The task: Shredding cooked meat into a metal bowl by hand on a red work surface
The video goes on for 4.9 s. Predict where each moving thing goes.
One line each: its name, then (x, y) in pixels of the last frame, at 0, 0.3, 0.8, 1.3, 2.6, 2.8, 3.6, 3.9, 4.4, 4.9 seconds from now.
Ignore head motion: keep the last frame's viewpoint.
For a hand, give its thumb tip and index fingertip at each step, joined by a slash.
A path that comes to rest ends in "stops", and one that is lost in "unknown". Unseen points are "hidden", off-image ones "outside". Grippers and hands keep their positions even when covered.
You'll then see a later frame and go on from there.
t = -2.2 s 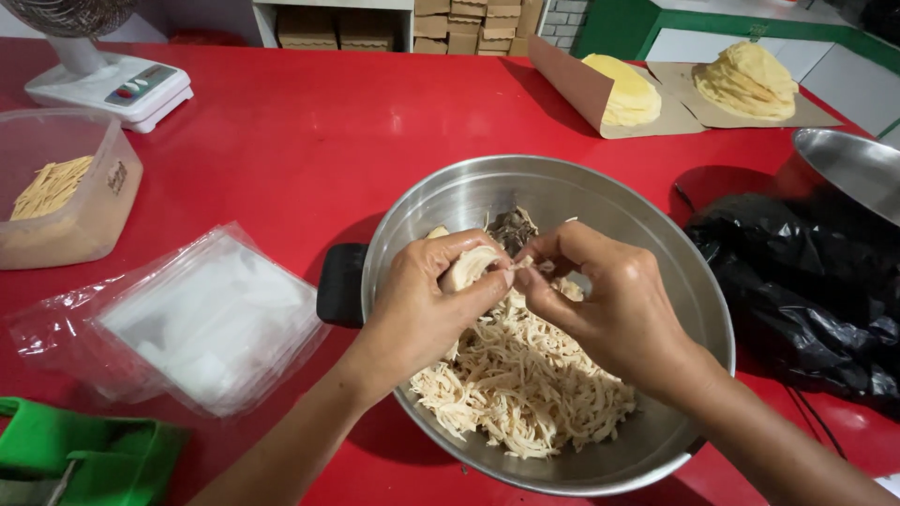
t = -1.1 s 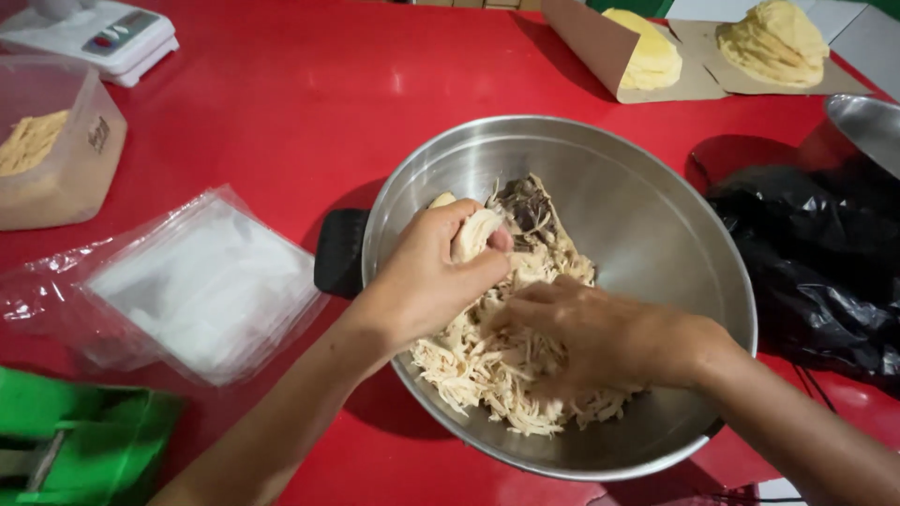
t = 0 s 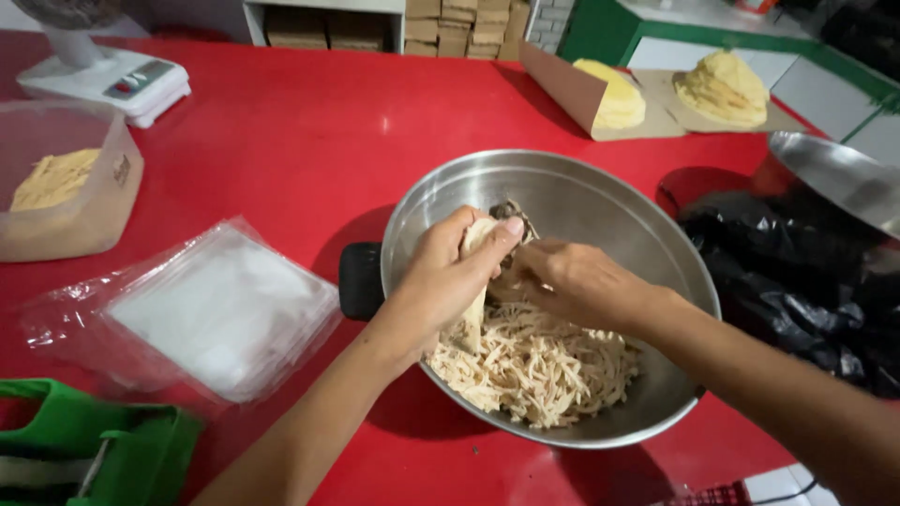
pale chunk of cooked chicken: (475, 242) (476, 243) (485, 249) (504, 271) (512, 272) (511, 276) (488, 242) (491, 242) (497, 250) (486, 247)
left hand: (510, 228)/(505, 246) (527, 254)/(506, 248) (530, 272)/(516, 265) (531, 318)/(497, 273) (529, 300)/(525, 288) (523, 303)/(517, 279) (531, 257)/(521, 245) (529, 255)/(524, 252) (532, 259)/(521, 271) (520, 259)/(525, 250)
right hand: (520, 290)/(523, 278) (514, 258)/(510, 253) (535, 249)/(537, 237) (514, 276)/(500, 242) (561, 233)/(545, 224) (534, 264)/(526, 237) (549, 235)/(542, 233) (541, 265)/(526, 233) (534, 265)/(537, 256) (551, 239)/(546, 246)

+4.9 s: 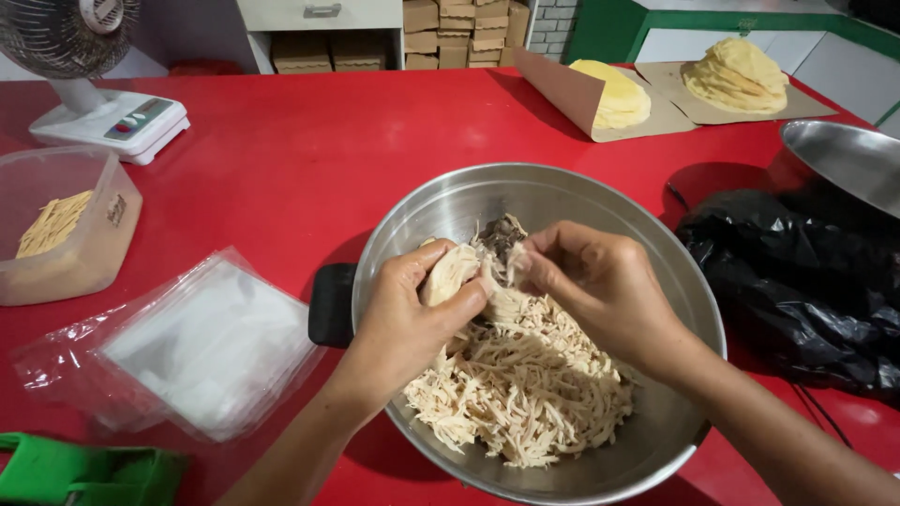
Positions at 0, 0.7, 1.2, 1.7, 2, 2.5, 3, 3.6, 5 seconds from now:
pale chunk of cooked chicken: (451, 274) (452, 274) (444, 276) (289, 324) (442, 286) (447, 304) (470, 325) (432, 280) (439, 281)
left hand: (488, 285)/(493, 275) (494, 292)/(486, 287) (487, 286)/(484, 277) (346, 328)/(335, 317) (487, 302)/(489, 291) (501, 339)/(511, 266) (489, 352)/(495, 314) (486, 280)/(485, 271) (483, 282)/(474, 291)
right hand: (519, 263)/(517, 269) (506, 291)/(509, 284) (499, 290)/(504, 274) (395, 276)/(394, 269) (497, 276)/(493, 264) (469, 325)/(449, 290) (482, 342)/(508, 331) (528, 250)/(528, 230) (496, 290)/(525, 242)

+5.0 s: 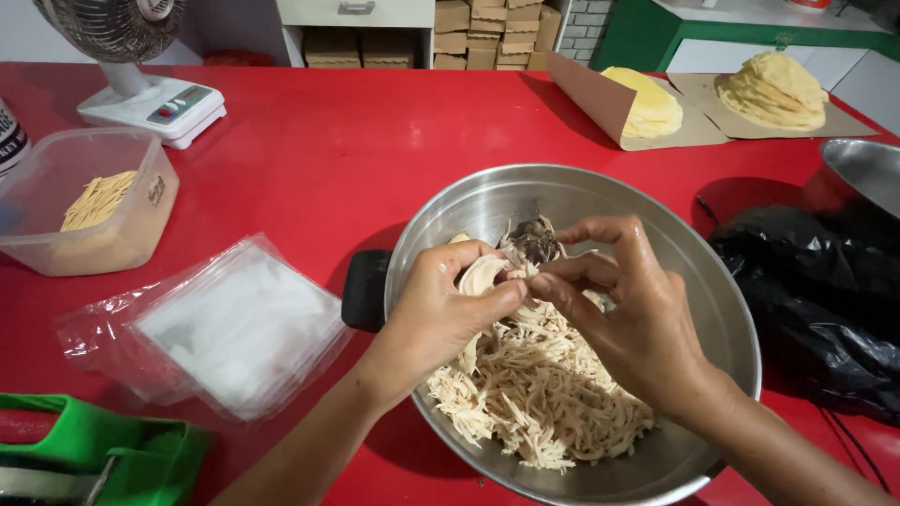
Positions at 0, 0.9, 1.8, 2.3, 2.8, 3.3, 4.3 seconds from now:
pale chunk of cooked chicken: (481, 277) (488, 280) (485, 286) (495, 299) (495, 301) (488, 295) (510, 325)
left hand: (525, 280)/(515, 289) (540, 287)/(533, 302) (547, 294)/(534, 303) (549, 311)/(538, 319) (534, 317)/(525, 320) (520, 313)/(517, 316) (523, 365)/(517, 315)
right hand: (538, 289)/(570, 244) (537, 301)/(539, 276) (557, 267)/(538, 273) (557, 269)/(556, 274) (557, 314)/(546, 288) (549, 303)/(540, 289) (533, 339)/(521, 304)

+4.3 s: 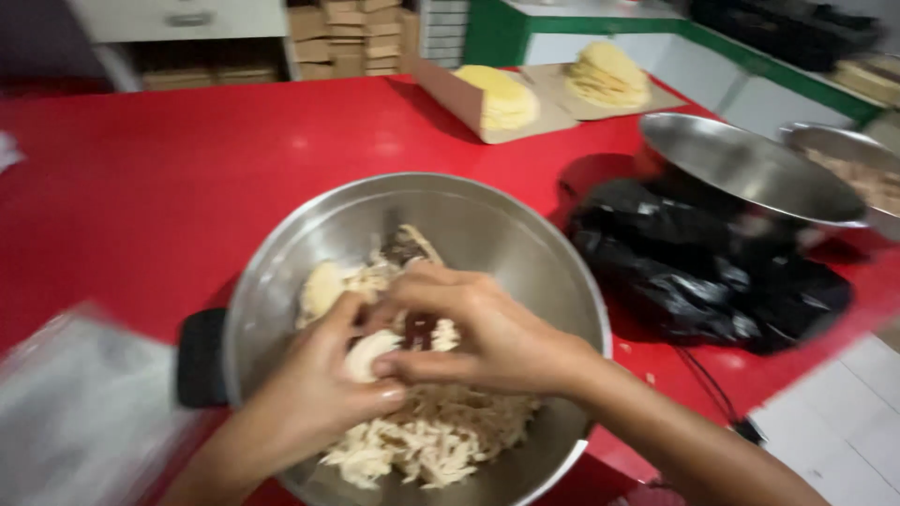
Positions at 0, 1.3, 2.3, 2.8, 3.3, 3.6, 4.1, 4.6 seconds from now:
pale chunk of cooked chicken: (370, 354) (389, 310) (338, 307) (339, 316) (338, 324) (332, 308) (356, 308) (390, 308)
left hand: (400, 388)/(386, 337) (410, 346)/(394, 296) (385, 312)/(376, 312) (380, 322)/(379, 323) (378, 325)/(376, 336) (378, 311)/(359, 321) (398, 346)/(379, 311) (410, 373)/(397, 297)
right hand: (382, 370)/(367, 334) (401, 308)/(405, 271) (396, 308)/(400, 264) (421, 298)/(415, 266) (393, 316)/(404, 311) (425, 266)/(435, 266) (436, 287)/(396, 293) (383, 320)/(401, 286)

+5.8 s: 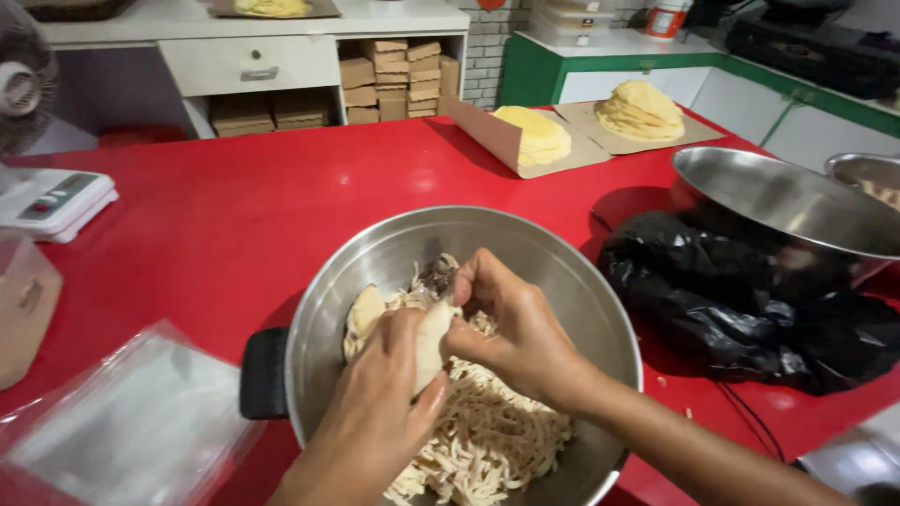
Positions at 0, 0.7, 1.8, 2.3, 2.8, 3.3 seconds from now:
pale chunk of cooked chicken: (430, 342) (388, 331) (391, 344) (391, 345) (389, 339) (388, 336)
left hand: (444, 379)/(428, 325) (429, 335)/(424, 324) (418, 353)/(406, 334) (415, 345)/(419, 341) (417, 339)/(421, 336) (428, 348)/(420, 346)
right hand: (451, 330)/(465, 306) (433, 323)/(430, 308) (429, 332)/(435, 316) (424, 333)/(418, 318) (465, 293)/(468, 278) (439, 337)/(443, 311)

